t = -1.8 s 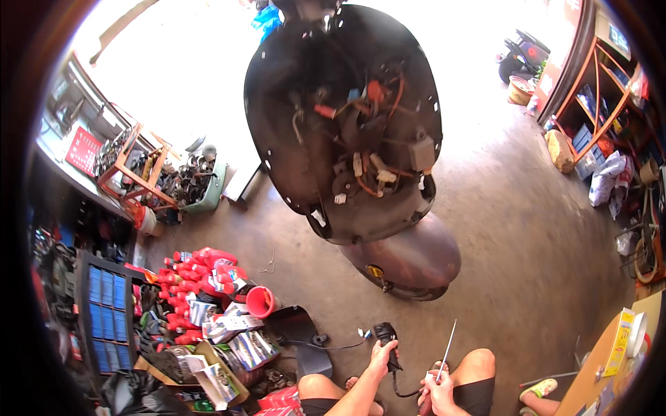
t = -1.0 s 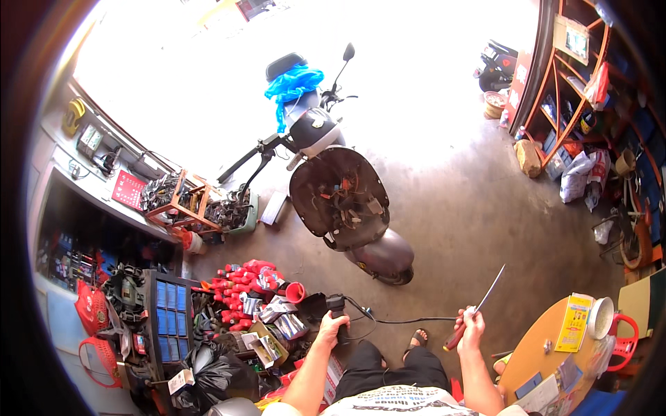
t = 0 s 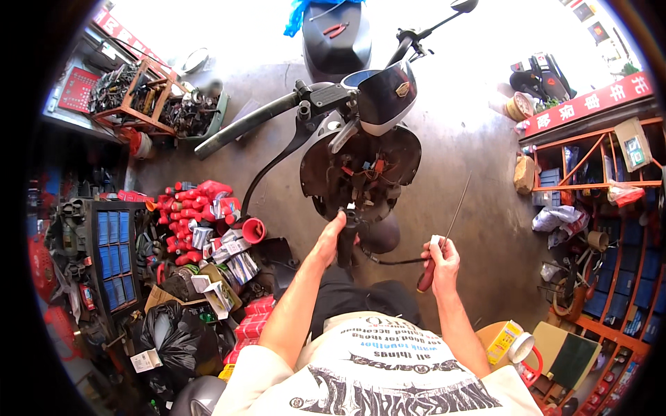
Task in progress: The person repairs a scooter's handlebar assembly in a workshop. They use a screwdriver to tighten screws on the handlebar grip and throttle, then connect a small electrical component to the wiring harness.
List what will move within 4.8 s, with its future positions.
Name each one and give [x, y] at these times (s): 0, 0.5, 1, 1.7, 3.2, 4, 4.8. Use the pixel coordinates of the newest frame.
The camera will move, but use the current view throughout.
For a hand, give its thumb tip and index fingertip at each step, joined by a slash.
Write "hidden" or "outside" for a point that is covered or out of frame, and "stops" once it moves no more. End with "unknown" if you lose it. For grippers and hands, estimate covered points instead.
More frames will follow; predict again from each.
black throttle grip with cable: [347, 235] [353, 211] [370, 198] [364, 202] [371, 206] stops
long red-handled screwdriver: [439, 250] [416, 195] [393, 177] [377, 164] [368, 169] stops
left hand: [341, 212]/[357, 224] [347, 187]/[358, 194] [360, 185]/[353, 177] [367, 178]/[362, 170] [368, 179]/[367, 171] [370, 180]/[367, 173] [370, 183]/[360, 174]
right hand: [435, 242]/[434, 240] [423, 218]/[425, 208] [412, 187]/[409, 179] [386, 175]/[385, 165] [380, 176]/[376, 168] stops

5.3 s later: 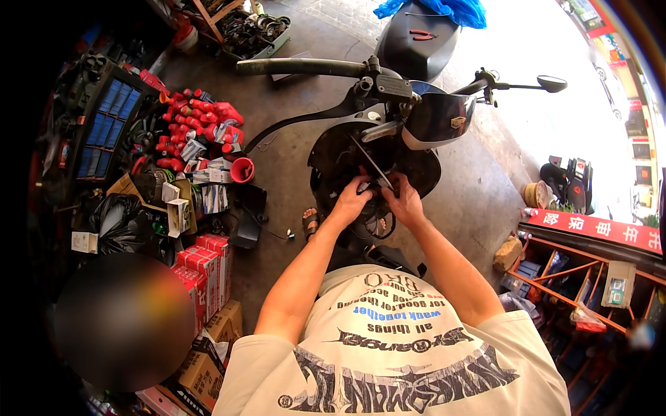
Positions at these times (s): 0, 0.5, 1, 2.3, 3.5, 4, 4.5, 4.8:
black throttle grip with cable: [360, 215] [357, 215] [364, 222] [369, 170] stops
long red-handled screwdriver: [383, 178] [383, 186] [378, 187] [423, 196] [408, 181] [399, 177] stops
left hand: [371, 193]/[369, 178] [355, 182]/[367, 181] [364, 192]/[378, 201] [381, 179]/[371, 168] [381, 179]/[377, 167] stops
right hand: [385, 190]/[392, 175] [383, 198]/[383, 196] [368, 202]/[368, 203] [416, 209]/[414, 205] [406, 188]/[409, 184] [393, 186]/[395, 178] stops

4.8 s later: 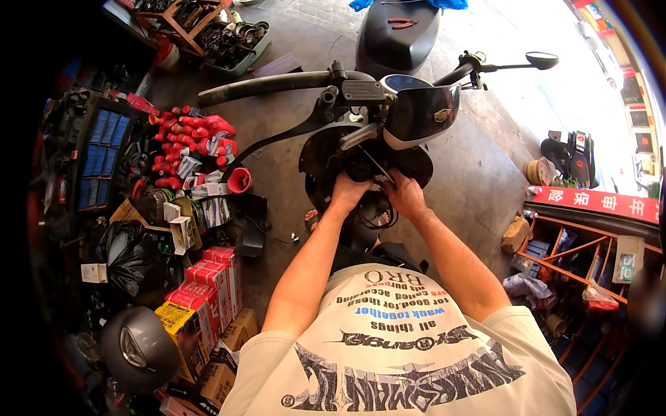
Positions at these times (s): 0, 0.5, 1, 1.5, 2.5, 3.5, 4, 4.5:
right hand: [387, 184]/[390, 174] [387, 186]/[388, 174] [384, 184]/[384, 174] [382, 186]/[380, 173] stops

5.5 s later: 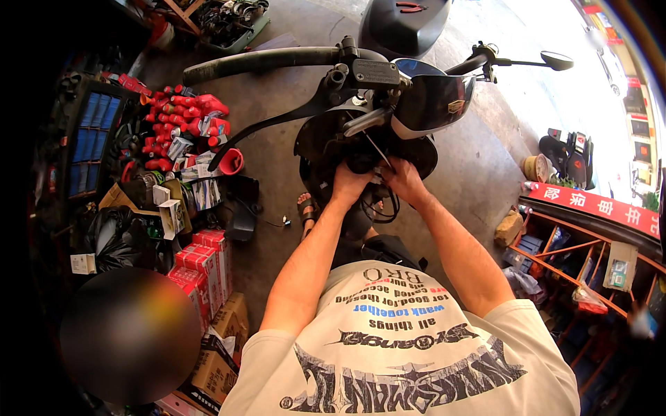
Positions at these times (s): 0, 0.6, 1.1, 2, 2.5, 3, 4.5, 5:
long red-handled screwdriver: [387, 162] [383, 162] [383, 163] [382, 161] [383, 164] [406, 186] [416, 208] [419, 200]
right hand: [384, 170]/[382, 165] [384, 170]/[382, 163] [382, 170]/[382, 163] [380, 172]/[381, 164] [384, 174]/[382, 159] [399, 198]/[394, 193] [404, 216]/[406, 205] [403, 197]/[402, 193]

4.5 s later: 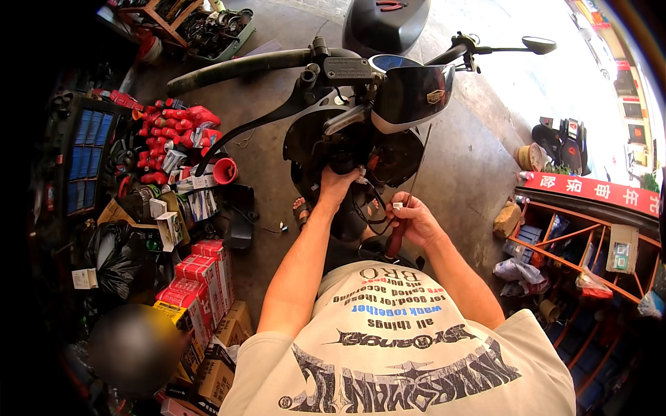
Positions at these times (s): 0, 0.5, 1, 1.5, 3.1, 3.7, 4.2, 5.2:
black throttle grip with cable: [342, 163] [343, 163] [343, 164] [345, 166] [348, 166] [346, 163] [349, 165] [299, 206]
long red-handled screwdriver: [407, 203] [410, 195] [388, 189] [383, 168] [371, 154] [369, 157] [370, 158] hidden
left hand: [361, 170]/[354, 162] [361, 170]/[355, 160] [362, 171]/[357, 163] [362, 170]/[356, 162] [362, 169]/[352, 157] [362, 165]/[351, 156] [362, 168]/[349, 155] [316, 215]/[306, 200]
right hand: [395, 211]/[396, 200] [393, 193]/[392, 189] [381, 202]/[381, 194] [382, 181]/[384, 176] [372, 167]/[370, 164] [371, 169]/[371, 164] [370, 170]/[371, 161] [400, 216]/[398, 210]

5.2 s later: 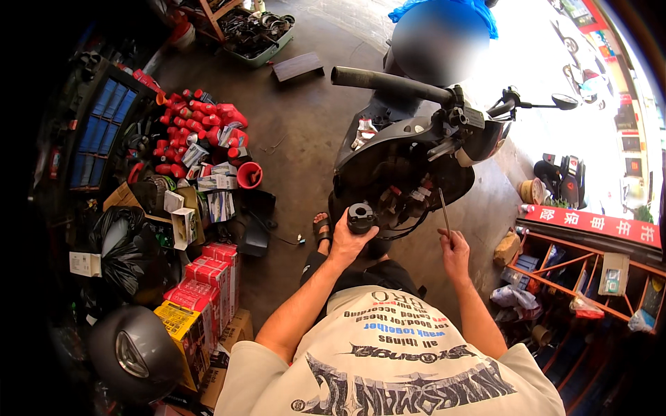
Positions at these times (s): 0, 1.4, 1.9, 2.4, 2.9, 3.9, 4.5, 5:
black throttle grip with cable: [360, 219] [375, 250] [337, 248] [346, 223] [337, 176] [329, 150] [336, 130] [340, 123]
long red-handled screwdriver: hidden [395, 274] [341, 297] [356, 250] [328, 212] [296, 189] [291, 142] [290, 121]
left hand: [377, 229]/[367, 214] [357, 144]/[359, 144] [403, 143]/[390, 141] [392, 139]/[390, 138] [369, 133]/[370, 138] [341, 116]/[368, 140] [356, 106]/[374, 132] [361, 99]/[376, 130]
right hand: [444, 236]/[442, 231] [388, 268]/[376, 274] [343, 262]/[332, 266] [357, 241]/[336, 231] [321, 205]/[314, 183] [309, 199]/[309, 176] [309, 156]/[309, 149] [306, 141]/[308, 132]

